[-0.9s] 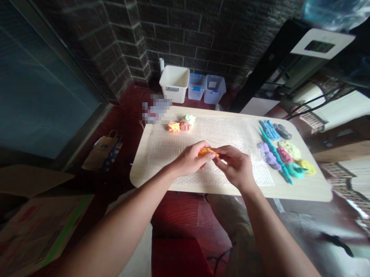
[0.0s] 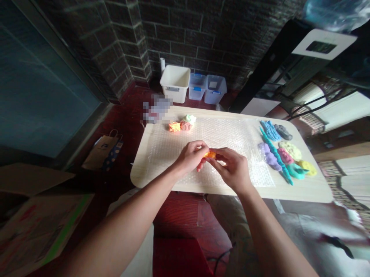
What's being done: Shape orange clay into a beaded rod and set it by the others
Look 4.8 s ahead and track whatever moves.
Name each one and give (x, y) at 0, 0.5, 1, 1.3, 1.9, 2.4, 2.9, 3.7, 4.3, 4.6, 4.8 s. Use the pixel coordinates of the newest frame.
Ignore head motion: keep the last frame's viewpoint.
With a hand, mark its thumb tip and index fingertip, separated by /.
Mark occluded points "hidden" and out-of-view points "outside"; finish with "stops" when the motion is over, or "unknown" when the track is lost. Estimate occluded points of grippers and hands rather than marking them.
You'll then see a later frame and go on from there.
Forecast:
orange clay lump: (209, 155) (210, 158) (211, 157) (204, 150) (204, 152) (199, 150) (200, 151) (198, 151) (196, 150) (196, 150) (200, 148)
small orange clay piece: hidden hidden hidden hidden (220, 158) hidden hidden (235, 152) (186, 140) hidden hidden
left hand: (209, 149)/(208, 154) (215, 154)/(211, 155) (214, 152)/(210, 153) (217, 153)/(209, 153) (212, 158)/(210, 154) (200, 152)/(202, 152) (202, 153)/(204, 150) (206, 141)/(210, 148) (199, 138)/(201, 142) (196, 154)/(200, 148) (201, 151)/(205, 149)
right hand: (209, 160)/(208, 154) (209, 160)/(211, 157) (211, 159)/(210, 154) (210, 158)/(210, 157) (210, 159)/(213, 159) (234, 142)/(232, 147) (231, 141)/(233, 159) (237, 146)/(229, 149) (214, 152)/(212, 148) (204, 155)/(202, 148) (206, 153)/(202, 149)

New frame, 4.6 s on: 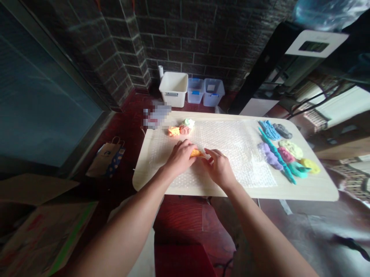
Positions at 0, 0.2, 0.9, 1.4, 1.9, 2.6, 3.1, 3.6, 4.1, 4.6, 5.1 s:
orange clay lump: (196, 153) (199, 152) (199, 154) (201, 157) (201, 160) (199, 157) (195, 156) stops
left hand: (195, 157)/(199, 151) (200, 155)/(204, 152) (204, 158)/(197, 164) (207, 160)/(202, 166) (206, 155)/(203, 163) (205, 159)/(199, 165) (199, 141)/(199, 147) (200, 143)/(206, 150) (181, 126)/(184, 145) (203, 157)/(195, 146) (184, 129)/(184, 146)
right hand: (204, 158)/(201, 151) (205, 156)/(202, 152) (206, 159)/(204, 157) (205, 162)/(206, 162) (205, 161)/(204, 155) (220, 147)/(218, 153) (220, 148)/(220, 148) (201, 161)/(195, 159) (211, 155)/(208, 150) (242, 146)/(241, 143) (223, 171)/(228, 168)

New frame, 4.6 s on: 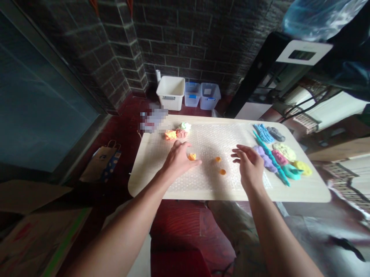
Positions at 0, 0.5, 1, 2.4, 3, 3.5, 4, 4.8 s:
small orange clay ball: (223, 172) (222, 172) (235, 163) (208, 155) (218, 156) (217, 158) (215, 160) (221, 161)
small orange clay piece: hidden hidden (173, 152) (199, 153) (205, 150) (203, 151) (200, 152) (205, 149)
left hand: (200, 161)/(192, 149) (181, 133)/(181, 149) (178, 141)/(177, 145) (199, 149)/(201, 153) (203, 145)/(207, 149) (206, 148)/(209, 150) (200, 141)/(203, 154) (200, 141)/(204, 152)
right hand: (238, 149)/(236, 146) (220, 174)/(224, 171) (234, 157)/(229, 158) (200, 153)/(202, 152) (205, 154)/(203, 149) (206, 156)/(202, 153) (202, 158)/(199, 145) (206, 153)/(208, 147)

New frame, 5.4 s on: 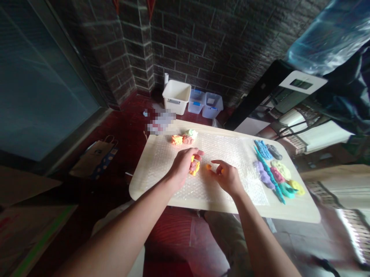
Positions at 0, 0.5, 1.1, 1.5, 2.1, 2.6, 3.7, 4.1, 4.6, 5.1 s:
orange clay lump: (195, 168) (195, 168) (195, 168) (195, 168) (195, 168) (205, 169) (207, 170) (208, 171) (204, 176) (194, 167)
small orange clay ball: (225, 171) (222, 168) (222, 174) (223, 180) stops
left hand: (199, 151)/(203, 155) (198, 150)/(200, 153) (200, 155)/(202, 158) (196, 142)/(199, 158) (199, 158)/(192, 158) (207, 173)/(211, 170) (206, 176)/(212, 170) (213, 177)/(214, 172) (208, 179)/(209, 179) (201, 166)/(201, 162)
right hand: (211, 169)/(212, 164) (219, 170)/(219, 167) (223, 169)/(223, 163) (224, 163)/(223, 161) (230, 162)/(225, 160) (214, 174)/(207, 166) (211, 172)/(208, 178) (214, 172)/(211, 181) (210, 175)/(212, 188) (215, 171)/(211, 172)

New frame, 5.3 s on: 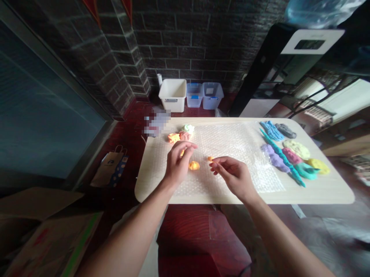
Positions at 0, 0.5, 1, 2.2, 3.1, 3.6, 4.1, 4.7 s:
orange clay lump: (194, 165) (195, 169) hidden (187, 176) stops
small orange clay piece: (182, 153) (191, 156) (200, 160) hidden (194, 151) (199, 154) (213, 163) (220, 161)
left hand: (194, 150)/(199, 150) (190, 144)/(187, 144) (205, 153)/(206, 156) (189, 138)/(190, 147) (196, 142)/(197, 148) (203, 144)/(204, 147) (197, 144)/(207, 149) (188, 143)/(196, 147)
right hand: (214, 163)/(213, 163) (189, 184)/(186, 189) (203, 166)/(196, 164) (203, 171)/(198, 163) (211, 166)/(204, 161) (215, 164)/(215, 153) (213, 166)/(208, 156) (246, 145)/(250, 160)

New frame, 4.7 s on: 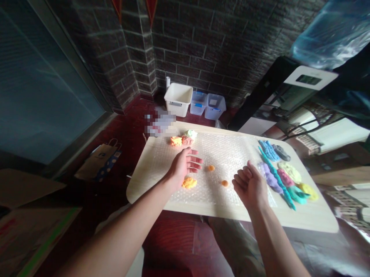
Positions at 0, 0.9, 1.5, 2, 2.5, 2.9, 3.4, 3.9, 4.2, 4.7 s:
small orange clay ball: (211, 168) (211, 168) (211, 168) (211, 168) (211, 168) (211, 168) (213, 169) (216, 166) (214, 166) (211, 158)
small orange clay piece: (221, 172) (232, 171) (238, 173) (242, 175) (248, 175) (252, 176) hidden hidden hidden hidden
left hand: (190, 149)/(197, 154) (199, 155)/(202, 159) (201, 157)/(203, 161) (201, 157)/(203, 162) (202, 158)/(203, 162) (201, 158)/(201, 162) (214, 173)/(217, 168) (214, 169)/(219, 168) (212, 168)/(217, 166) (215, 161)/(214, 157)
right hand: (247, 160)/(249, 176) (235, 162)/(228, 163) (235, 164)/(239, 175) (241, 160)/(241, 181) (241, 160)/(236, 185) (254, 157)/(247, 164) (247, 162)/(241, 171) (247, 164)/(238, 174) (241, 166)/(237, 173) (222, 184)/(226, 182)

